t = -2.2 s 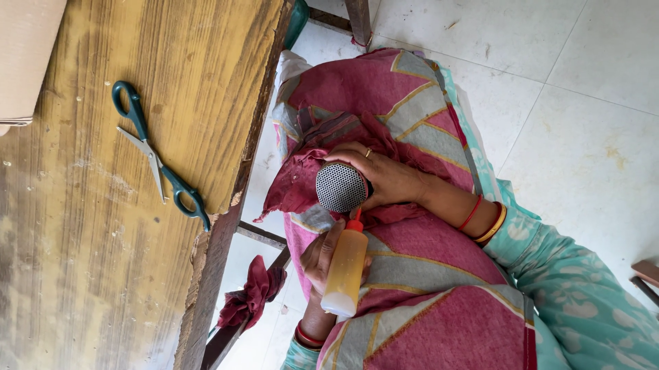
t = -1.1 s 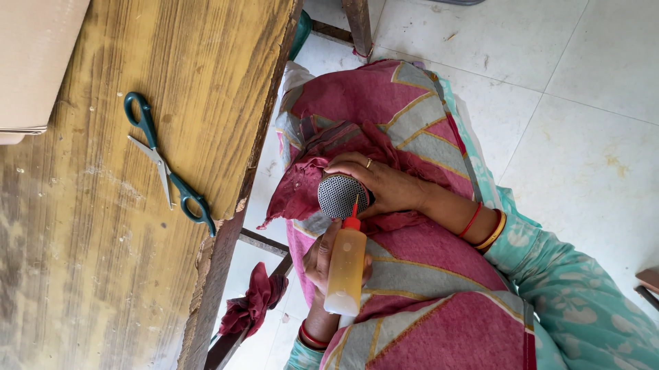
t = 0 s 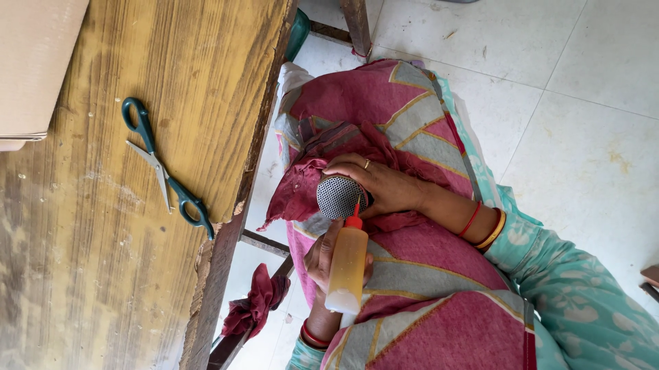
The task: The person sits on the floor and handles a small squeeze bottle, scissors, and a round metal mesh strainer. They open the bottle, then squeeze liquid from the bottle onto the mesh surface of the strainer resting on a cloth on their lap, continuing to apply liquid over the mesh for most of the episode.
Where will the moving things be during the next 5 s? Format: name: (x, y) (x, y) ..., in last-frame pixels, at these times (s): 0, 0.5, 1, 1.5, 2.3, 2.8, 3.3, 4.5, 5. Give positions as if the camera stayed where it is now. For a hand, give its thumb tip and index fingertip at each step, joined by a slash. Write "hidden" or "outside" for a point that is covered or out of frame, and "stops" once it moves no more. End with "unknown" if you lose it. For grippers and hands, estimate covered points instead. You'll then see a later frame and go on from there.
yellow squeeze bottle with red nozzle: (348, 267) (350, 268) (351, 269) (352, 267) (351, 268) (343, 269) (341, 254) (343, 260) (344, 261)

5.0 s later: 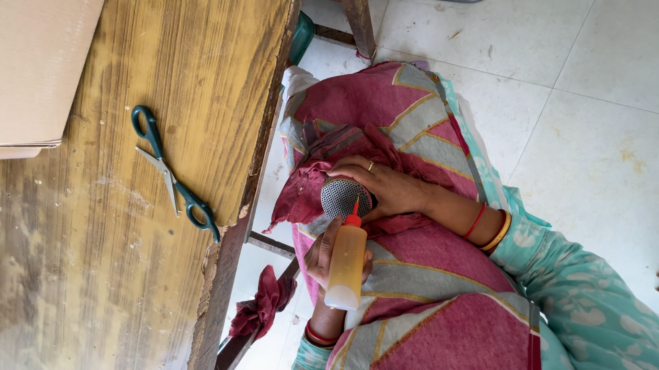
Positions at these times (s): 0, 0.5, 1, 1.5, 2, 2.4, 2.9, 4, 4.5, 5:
yellow squeeze bottle with red nozzle: (347, 264) (347, 264) (348, 264) (348, 269) (349, 274) stops
left hand: (370, 243)/(345, 223) (369, 243)/(340, 221) (370, 245)/(341, 223) (371, 249)/(342, 225) (372, 252)/(345, 230) (373, 250)/(344, 229) (372, 251)/(341, 227) (375, 258)/(347, 236) (373, 259)/(347, 238) (376, 256)/(346, 232)

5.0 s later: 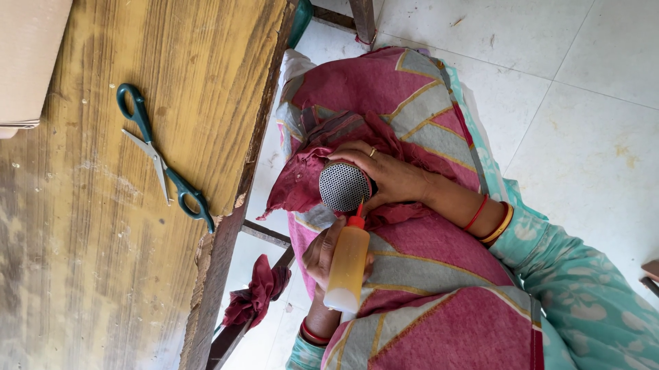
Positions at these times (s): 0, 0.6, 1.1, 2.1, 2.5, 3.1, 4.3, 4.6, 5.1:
yellow squeeze bottle with red nozzle: (348, 266) (350, 264) (350, 265) (347, 272) (340, 272) (335, 247) (341, 252) stops
left hand: (374, 249)/(345, 224) (374, 247)/(343, 220) (375, 248)/(346, 225) (375, 254)/(344, 226) (367, 239)/(341, 215) (352, 244)/(337, 227) (363, 234)/(346, 214) stops

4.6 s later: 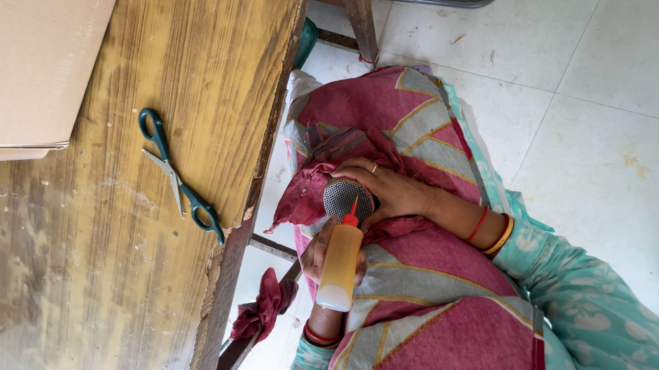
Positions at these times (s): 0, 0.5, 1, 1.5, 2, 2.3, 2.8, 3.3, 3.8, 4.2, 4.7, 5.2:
left hand: (364, 244)/(345, 224) (367, 246)/(347, 224) (367, 248)/(342, 224) (366, 248)/(342, 226) (366, 250)/(342, 228) (369, 250)/(343, 227) (369, 251)/(339, 224) (371, 257)/(349, 237) (370, 256)/(342, 232) stops

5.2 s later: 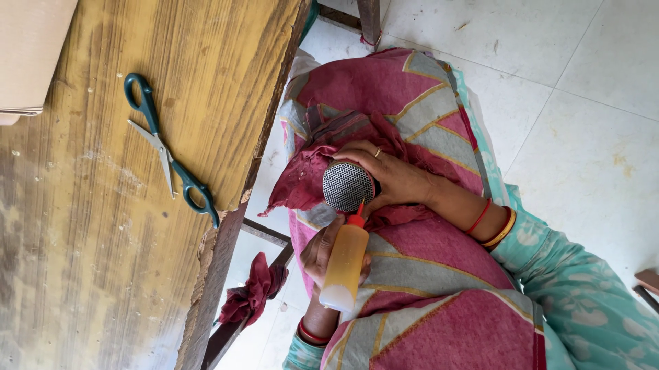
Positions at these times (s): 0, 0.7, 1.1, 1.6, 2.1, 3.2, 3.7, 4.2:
yellow squeeze bottle with red nozzle: (345, 264) (345, 263) (348, 263) (348, 259) (340, 267) (335, 244) stops
left hand: (373, 252)/(343, 223) (373, 250)/(343, 221) (375, 250)/(345, 221) (374, 246)/(343, 216) (369, 249)/(341, 222) (359, 225)/(333, 201) (361, 226)/(343, 209) (361, 230)/(345, 213)

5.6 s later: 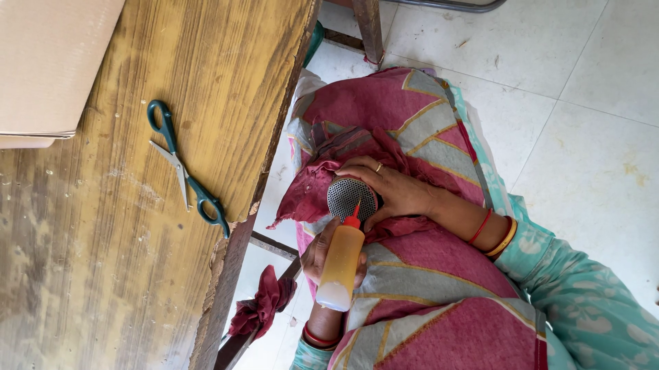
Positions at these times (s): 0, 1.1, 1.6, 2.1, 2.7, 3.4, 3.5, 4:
left hand: (364, 245)/(346, 225) (368, 249)/(346, 228) (369, 252)/(347, 229) (371, 253)/(348, 231) (369, 253)/(340, 228) (370, 256)/(342, 231) stops

